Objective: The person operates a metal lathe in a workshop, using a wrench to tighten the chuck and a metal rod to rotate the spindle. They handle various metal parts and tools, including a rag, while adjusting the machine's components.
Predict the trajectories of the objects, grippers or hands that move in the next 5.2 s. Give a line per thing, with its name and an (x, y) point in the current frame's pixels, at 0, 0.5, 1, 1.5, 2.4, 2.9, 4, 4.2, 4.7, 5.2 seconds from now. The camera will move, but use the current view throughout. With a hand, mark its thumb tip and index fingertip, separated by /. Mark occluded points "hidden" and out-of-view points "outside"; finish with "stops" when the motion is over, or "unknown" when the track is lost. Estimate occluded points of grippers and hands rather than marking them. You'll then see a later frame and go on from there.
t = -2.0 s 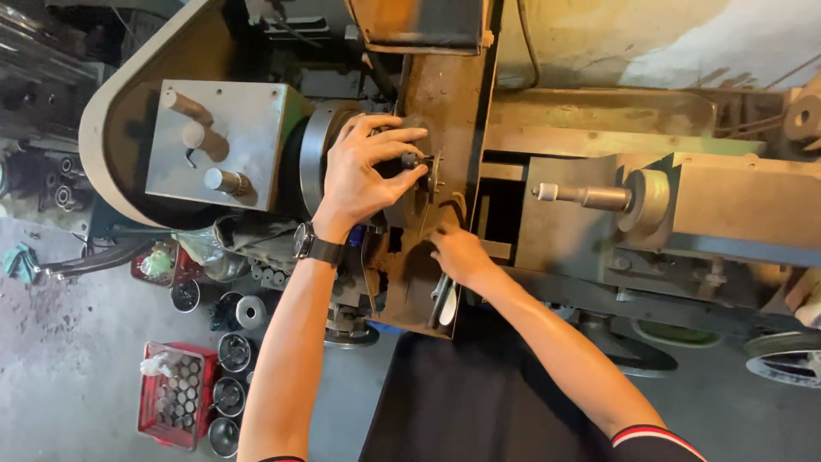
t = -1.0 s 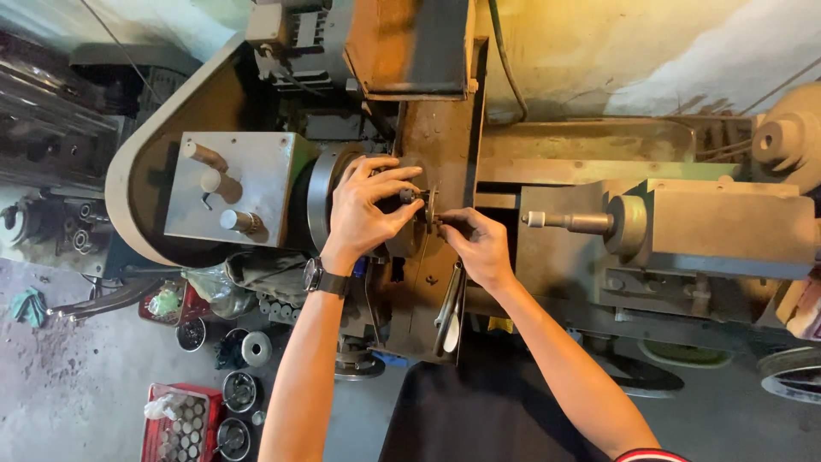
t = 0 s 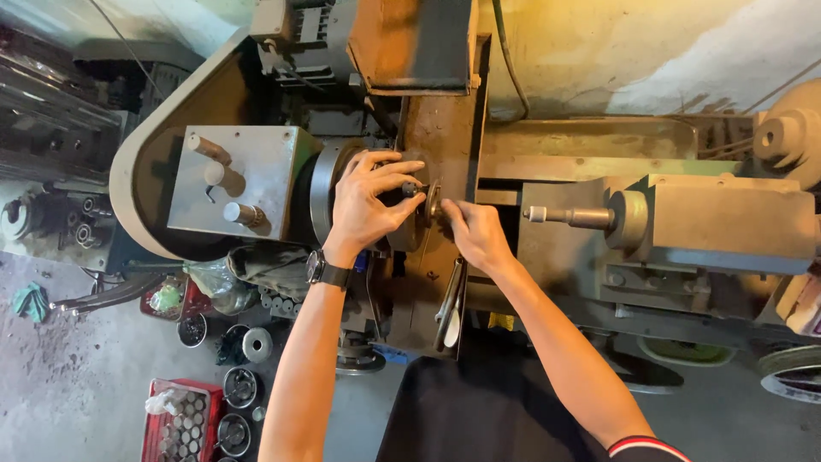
right hand: (445, 211)/(451, 217) (443, 215)/(451, 219) (437, 209)/(445, 215) (428, 279)/(439, 265) (441, 212)/(443, 212) (452, 210)/(456, 227) (422, 277)/(427, 266) (430, 257)/(434, 247) (449, 199)/(451, 193) (442, 197)/(440, 186)

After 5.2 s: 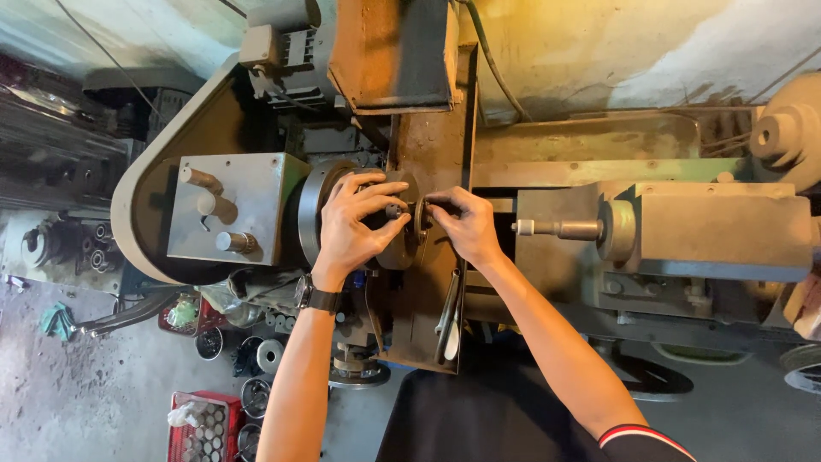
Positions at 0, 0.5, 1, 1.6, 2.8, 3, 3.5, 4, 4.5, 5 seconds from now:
metal clamping ring: (419, 217) (419, 217) (419, 217) (438, 203) (446, 205) stops
small engine connecting rod: (395, 212) (394, 209) (393, 208) (384, 215) (376, 229) stops
right hand: (433, 208)/(431, 197) (441, 197)/(446, 211) (433, 193)/(433, 205) (413, 251)/(432, 186) (420, 244)/(430, 188) stops

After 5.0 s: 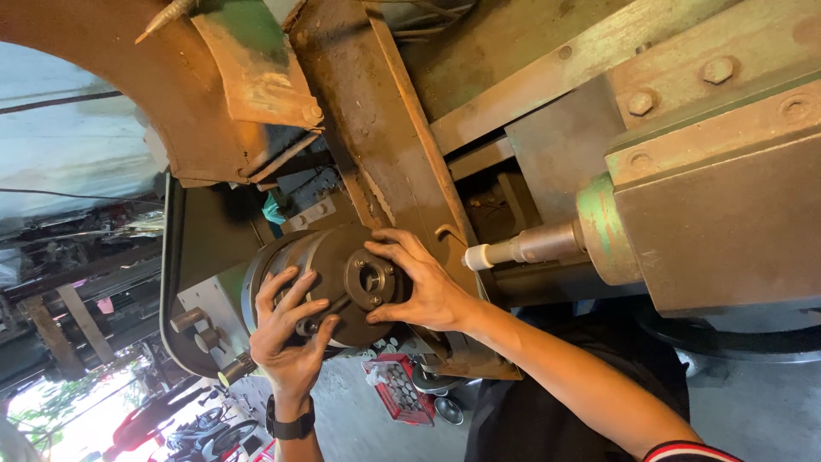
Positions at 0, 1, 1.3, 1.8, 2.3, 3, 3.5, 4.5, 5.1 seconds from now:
metal clamping ring: (369, 278) (381, 273) (380, 273) (377, 275) (365, 291) (369, 311) hidden hidden hidden
small engine connecting rod: (325, 314) (332, 312) (332, 311) (331, 311) hidden hidden (340, 298) stops
left hand: (340, 317)/(325, 300) (341, 314)/(330, 300) (343, 312)/(331, 301) (341, 309)/(329, 299) (337, 320)/(313, 275) (383, 246)/(372, 233) (409, 300)/(402, 283) (407, 297)/(398, 275) (409, 294)/(398, 275)
right hand: (373, 325)/(367, 246) (379, 321)/(374, 246) (380, 320)/(375, 245) (378, 320)/(373, 246) (382, 317)/(380, 244) (393, 305)/(395, 241) (400, 283)/(393, 230) stops

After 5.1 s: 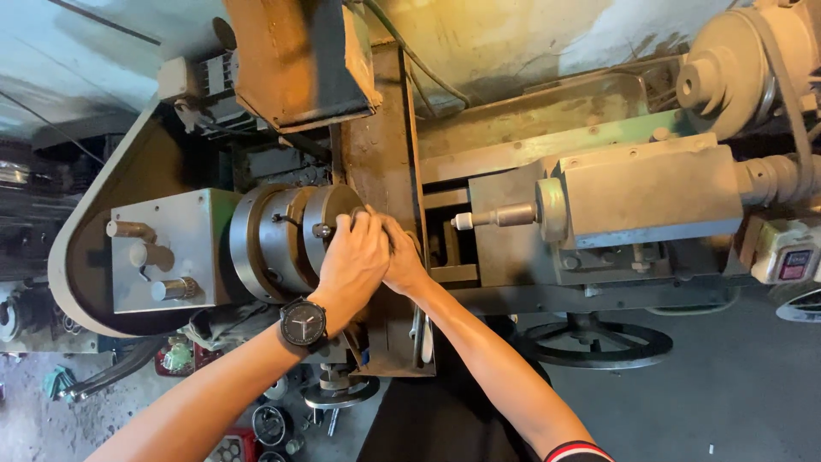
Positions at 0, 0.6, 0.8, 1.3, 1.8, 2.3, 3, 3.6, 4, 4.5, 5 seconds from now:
round steel lathe chuck: (293, 241) (293, 241) (293, 241) (293, 241) (293, 241) (293, 241) (293, 241) (320, 248) (344, 235) (354, 228) (358, 229)
small silver wrench: hidden hidden hidden hidden hidden hidden hidden hidden hidden (422, 326) (418, 253)
left hand: (374, 254)/(369, 236) (375, 242)/(371, 226) (374, 247)/(373, 221) (370, 246)/(369, 210) (372, 251)/(368, 213) (373, 249)/(369, 215) (379, 250)/(379, 225) (282, 279)/(265, 264) (294, 203)/(273, 186) (297, 196)/(280, 190) (300, 196)/(283, 191)
right hand: (361, 249)/(367, 210) (364, 248)/(372, 213) (365, 246)/(371, 213) (380, 250)/(381, 209) (382, 229)/(392, 231) (387, 227)/(396, 233) (392, 245)/(394, 238) (423, 289)/(441, 273) (435, 287)/(443, 272) (422, 339)/(430, 329) (423, 276)/(415, 240)

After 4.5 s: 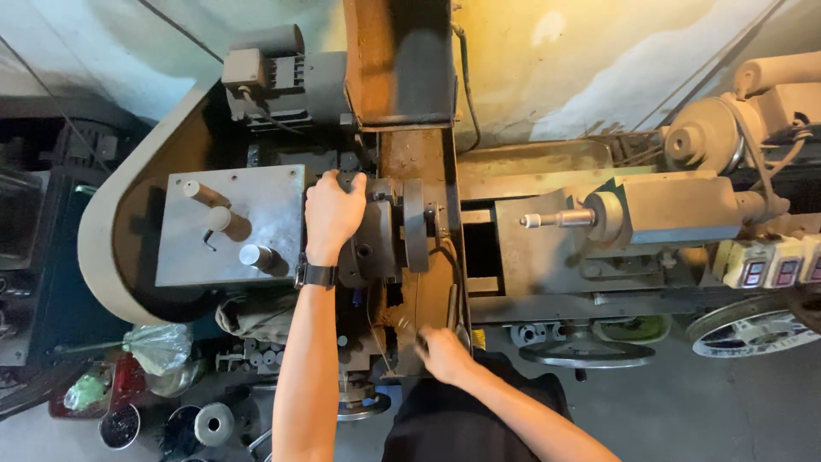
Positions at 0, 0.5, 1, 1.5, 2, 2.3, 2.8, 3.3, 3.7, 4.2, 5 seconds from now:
round steel lathe chuck: (376, 227) (379, 229) (376, 228) (374, 224) (376, 225) (381, 229) (381, 224) (376, 230) (375, 225) (379, 228) (333, 231)
small silver wrench: (413, 334) (448, 249) (444, 245) (441, 245) (454, 233) (446, 241) (450, 243) (446, 241) (439, 241) (428, 292) (428, 292)
long dark metal rod: (453, 307) (453, 307) (453, 307) (453, 307) (453, 307) (453, 307) (453, 307) (453, 307) (453, 307) (453, 307) (461, 332)
left hand: (362, 177)/(334, 173) (364, 178)/(337, 175) (355, 180)/(330, 175) (351, 196)/(326, 180) (357, 242)/(326, 223) (362, 200)/(336, 182) (358, 211)/(334, 193) (361, 219)/(335, 195) (354, 212)/(328, 194) (358, 217)/(332, 196) (341, 168)/(312, 176)
right hand: (417, 343)/(423, 335) (450, 269)/(453, 235) (444, 266)/(443, 233) (435, 266)/(438, 246) (451, 251)/(451, 230) (443, 261)/(445, 237) (444, 261)/(446, 250) (444, 261)/(445, 237) (436, 266)/(438, 240) (437, 297)/(452, 289) (460, 346)/(461, 344)

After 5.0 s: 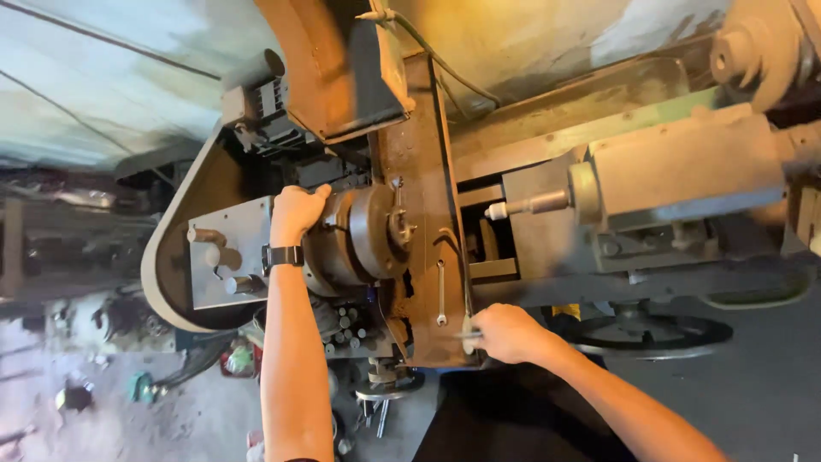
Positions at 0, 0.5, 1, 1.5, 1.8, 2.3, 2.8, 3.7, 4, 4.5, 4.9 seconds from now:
round steel lathe chuck: (353, 236) (320, 245) (355, 231) (328, 238) (333, 245) (338, 243) (319, 247) (327, 232) (321, 240) stops
long dark metal rod: (470, 335) (498, 275) (510, 234) (403, 120) (400, 107) (444, 94) (461, 114) (476, 120) (470, 115) (364, 127) (356, 119)
left hand: (326, 185)/(308, 197) (339, 313)/(317, 306) (302, 208)/(287, 194) (299, 182)/(289, 191) (304, 186)/(285, 197) (296, 197)/(278, 204) (351, 328)/(331, 318) (292, 259)/(269, 253) (311, 297)/(275, 295) (293, 193)/(281, 202) (291, 190)/(277, 201)
right hand: (485, 341)/(488, 337) (464, 304)/(467, 300) (465, 260)/(467, 261) (375, 139)/(380, 149) (375, 127)/(382, 140) (414, 108)/(410, 126) (430, 124)/(425, 139) (441, 135)/(435, 148) (438, 126)/(428, 143) (344, 143)/(354, 149) (335, 142)/(351, 152)

